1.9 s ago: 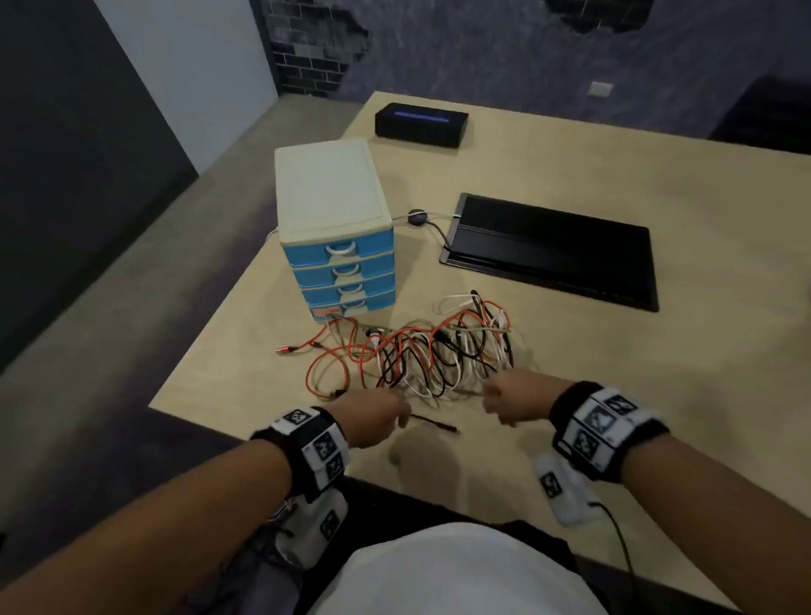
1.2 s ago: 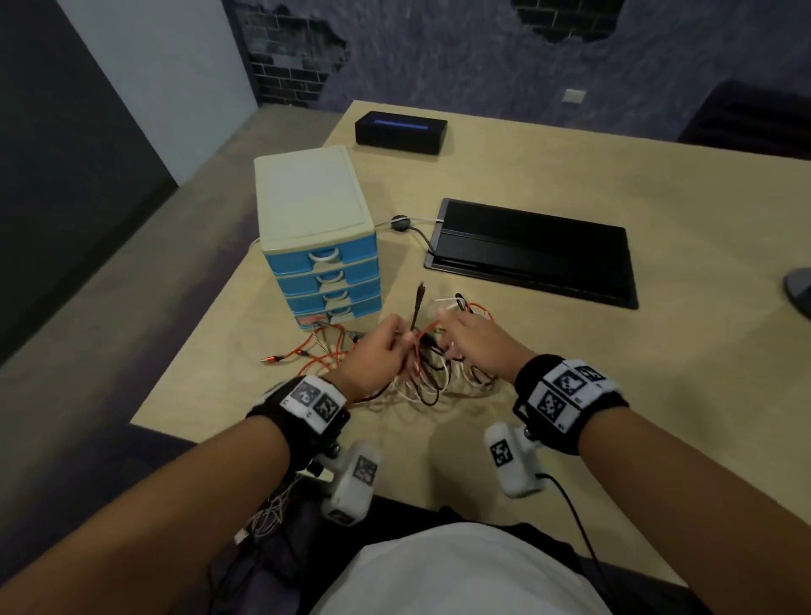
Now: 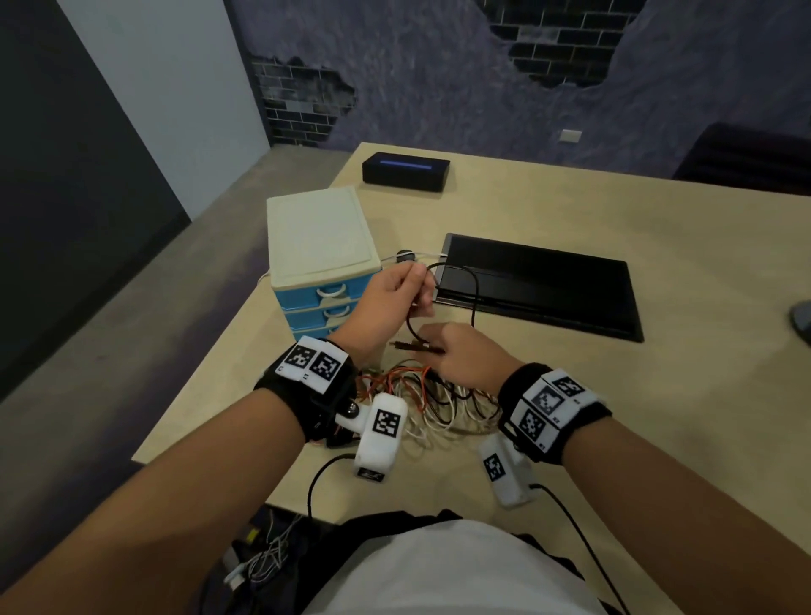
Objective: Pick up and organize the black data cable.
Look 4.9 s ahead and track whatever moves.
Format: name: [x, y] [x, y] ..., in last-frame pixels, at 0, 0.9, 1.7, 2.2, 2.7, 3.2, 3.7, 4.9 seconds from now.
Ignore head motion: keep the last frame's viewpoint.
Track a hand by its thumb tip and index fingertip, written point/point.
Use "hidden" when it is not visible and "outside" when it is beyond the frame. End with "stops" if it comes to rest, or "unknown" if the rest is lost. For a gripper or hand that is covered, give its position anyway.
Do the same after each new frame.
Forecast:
thin black data cable: [454, 273] [484, 295] [428, 297] [481, 249] [492, 266] [468, 259] [528, 227] [476, 295]
white USB data cable: [444, 408] [444, 408] [444, 408] [444, 408] [444, 408] [444, 408] [444, 408] [447, 382]
left hand: [421, 265]/[434, 289] [442, 386]/[444, 404] [412, 252]/[429, 265] [458, 349]/[457, 348] [439, 277]/[445, 304] [448, 274]/[450, 273] [436, 385]/[436, 395] [431, 357]/[430, 359]
right hand: [410, 351]/[415, 359] [518, 244]/[499, 263] [422, 321]/[426, 329] [472, 263]/[475, 288] [483, 286]/[480, 301] [457, 296]/[450, 306] [510, 240]/[501, 256] [480, 294]/[475, 304]

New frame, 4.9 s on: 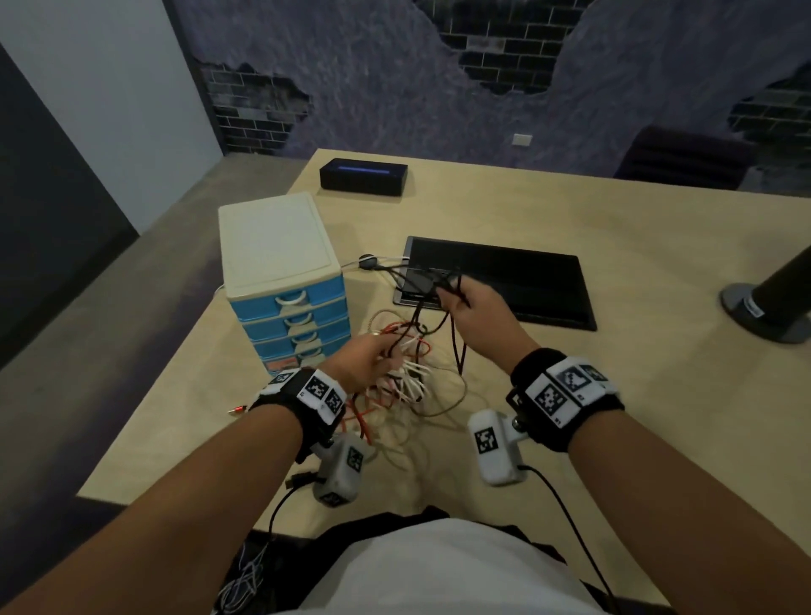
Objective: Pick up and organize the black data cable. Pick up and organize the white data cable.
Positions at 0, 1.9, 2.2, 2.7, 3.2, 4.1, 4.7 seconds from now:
thin black data cable: [437, 294] [368, 455] [379, 453] [468, 439] [488, 432] [456, 425] [466, 414]
thick black data cable: hidden [305, 514] [305, 514] [415, 382] [433, 366] [414, 323] [424, 309]
white USB data cable: [412, 380] [426, 412] stops
left hand: [398, 359]/[397, 361] [272, 457]/[258, 472] [338, 371]/[345, 378] [394, 351]/[397, 349] [409, 335]/[415, 337] [395, 258]/[363, 289] [382, 306]/[369, 330]
right hand: [441, 293]/[437, 303] [326, 352]/[327, 373] [367, 340]/[363, 361] [467, 335]/[457, 348] [473, 335]/[464, 350] [418, 316]/[422, 332] [448, 307]/[445, 280]

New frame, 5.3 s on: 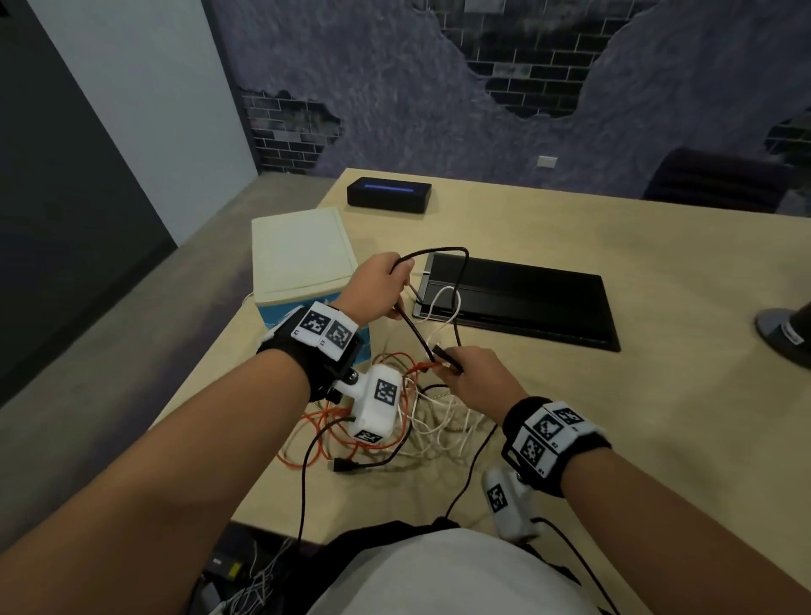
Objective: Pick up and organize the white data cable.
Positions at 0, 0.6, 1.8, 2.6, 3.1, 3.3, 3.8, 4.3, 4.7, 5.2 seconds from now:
thin black data cable: [484, 444] [473, 419] [456, 413] [435, 336] [430, 325] [433, 327] [426, 285] [433, 308] [433, 293] [440, 285]
thick black data cable: [437, 254] [439, 239] [448, 361] [437, 329] [413, 321] [419, 331] [390, 289] [394, 333] [379, 325] [408, 317]
left hand: [411, 258]/[408, 279] [420, 245]/[422, 261] [405, 198]/[434, 236] [422, 344]/[425, 346] [437, 329]/[429, 327] [436, 339]/[433, 344] [391, 302]/[394, 334] [425, 312]/[438, 315] [423, 319]/[420, 344] [424, 338]/[423, 356]
right hand: [436, 364]/[439, 367] [425, 331]/[425, 350] [447, 260]/[434, 277] [476, 255]/[466, 281] [436, 337]/[451, 346] [436, 336]/[458, 350] [480, 301]/[484, 317] [411, 300]/[429, 318] [417, 292]/[420, 299] [424, 276]/[423, 292]

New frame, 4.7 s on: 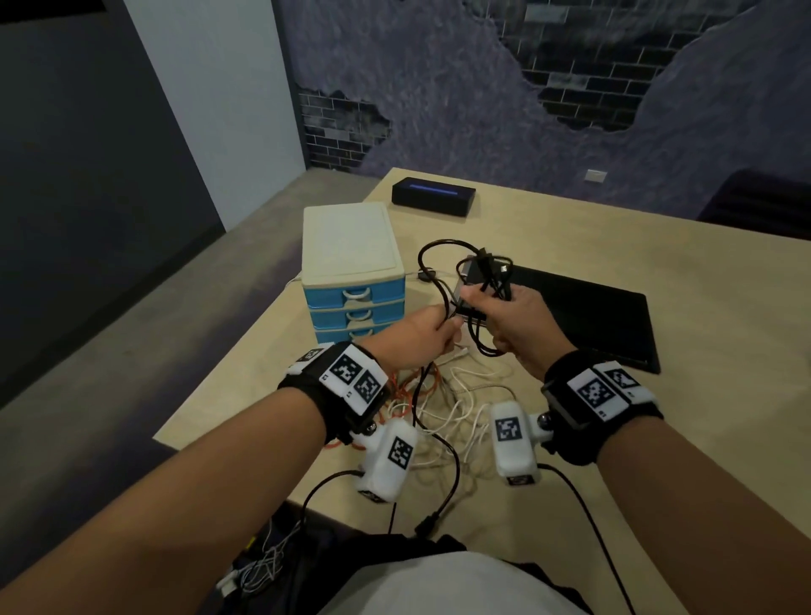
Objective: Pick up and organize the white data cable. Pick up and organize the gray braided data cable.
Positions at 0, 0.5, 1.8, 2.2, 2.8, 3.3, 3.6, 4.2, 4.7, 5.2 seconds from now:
thin black data cable: [475, 289] [484, 282] [425, 319] [415, 393] [466, 435] [476, 444] [466, 428] [433, 405] [458, 364] [472, 348]
thick black data cable: [456, 285] [475, 279] [409, 292] [396, 387] [458, 411] [466, 414] [454, 403] [421, 393] [451, 358] [469, 347]
gray braided data cable: hidden hidden hidden hidden hidden [438, 383] [434, 380] [405, 341] [437, 312] [464, 341]
left hand: [463, 314]/[457, 338] [462, 333]/[459, 350] [383, 302]/[361, 326] [298, 406]/[292, 398] [415, 381]/[412, 378] [404, 387]/[401, 382] [411, 369]/[419, 372] [417, 308]/[416, 313] [463, 271]/[468, 272] [480, 356]/[449, 382]
right hand: [460, 287]/[462, 294] [469, 271]/[467, 287] [449, 314]/[464, 328] [438, 331]/[442, 337] [504, 347]/[495, 361] [520, 359]/[505, 373] [506, 337]/[494, 352] [466, 304]/[460, 319] [466, 266]/[443, 270] [476, 262]/[460, 279]

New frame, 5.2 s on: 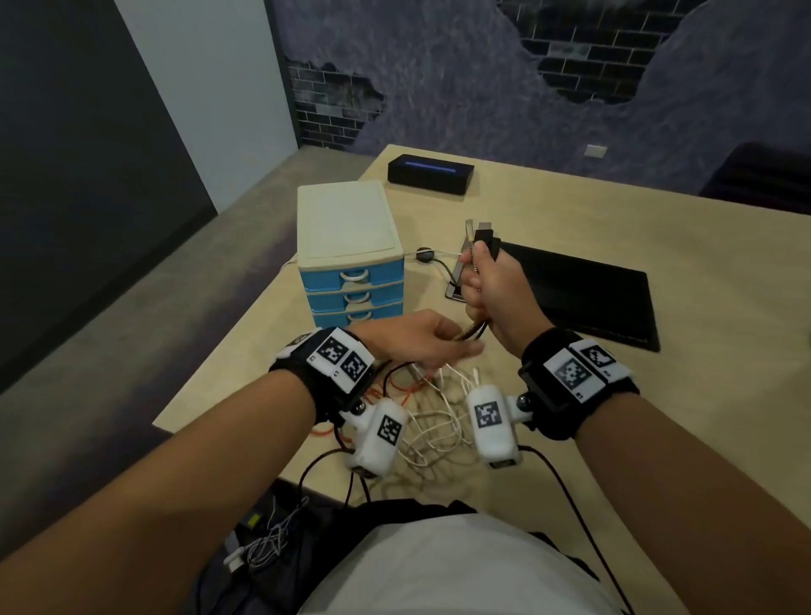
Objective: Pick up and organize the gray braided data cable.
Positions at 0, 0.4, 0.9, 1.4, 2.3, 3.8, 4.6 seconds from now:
thin black data cable: [475, 330] [462, 341] [422, 332] [461, 277] [449, 300] [530, 252] [498, 282]
thick black data cable: [471, 330] [449, 333] [422, 331] [454, 281] [446, 300] [524, 262] [486, 308]
gray braided data cable: [466, 323] [456, 337] [429, 341] [458, 279] [450, 291] [536, 227] [490, 245]
left hand: [483, 338]/[452, 365] [404, 374]/[386, 384] [436, 334]/[422, 351] [410, 366]/[398, 379] [443, 326]/[432, 341] [408, 331]/[396, 354] [402, 326]/[375, 351]
right hand: [478, 241]/[462, 260] [523, 241]/[509, 257] [431, 358]/[437, 337] [494, 266]/[493, 268] [429, 319]/[459, 310] [548, 240]/[553, 228] [508, 258]/[509, 248]

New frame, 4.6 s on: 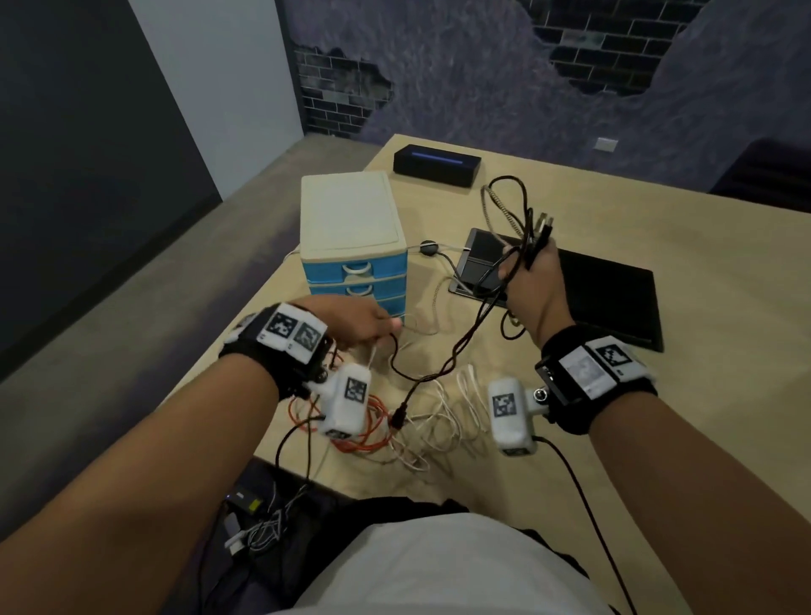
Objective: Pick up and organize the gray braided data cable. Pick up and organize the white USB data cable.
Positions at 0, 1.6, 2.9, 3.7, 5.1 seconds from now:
thin black data cable: [501, 279] [374, 374] [479, 458] [416, 412] [495, 380]
thick black data cable: [488, 304] [361, 388] [465, 433] [403, 398] [488, 377]
gray braided data cable: [494, 241] [400, 375] [488, 481] [423, 430] [487, 386]
white USB data cable: [437, 421] [437, 421] [441, 403] [426, 339] [470, 370]
left hand: [403, 321]/[376, 345] [255, 431]/[260, 409] [425, 406]/[432, 391] [443, 267]/[433, 273] [422, 428]/[404, 429]
right hand: [512, 255]/[513, 245] [421, 359]/[431, 377] [495, 351]/[484, 375] [444, 269]/[432, 277] [559, 266]/[538, 280]

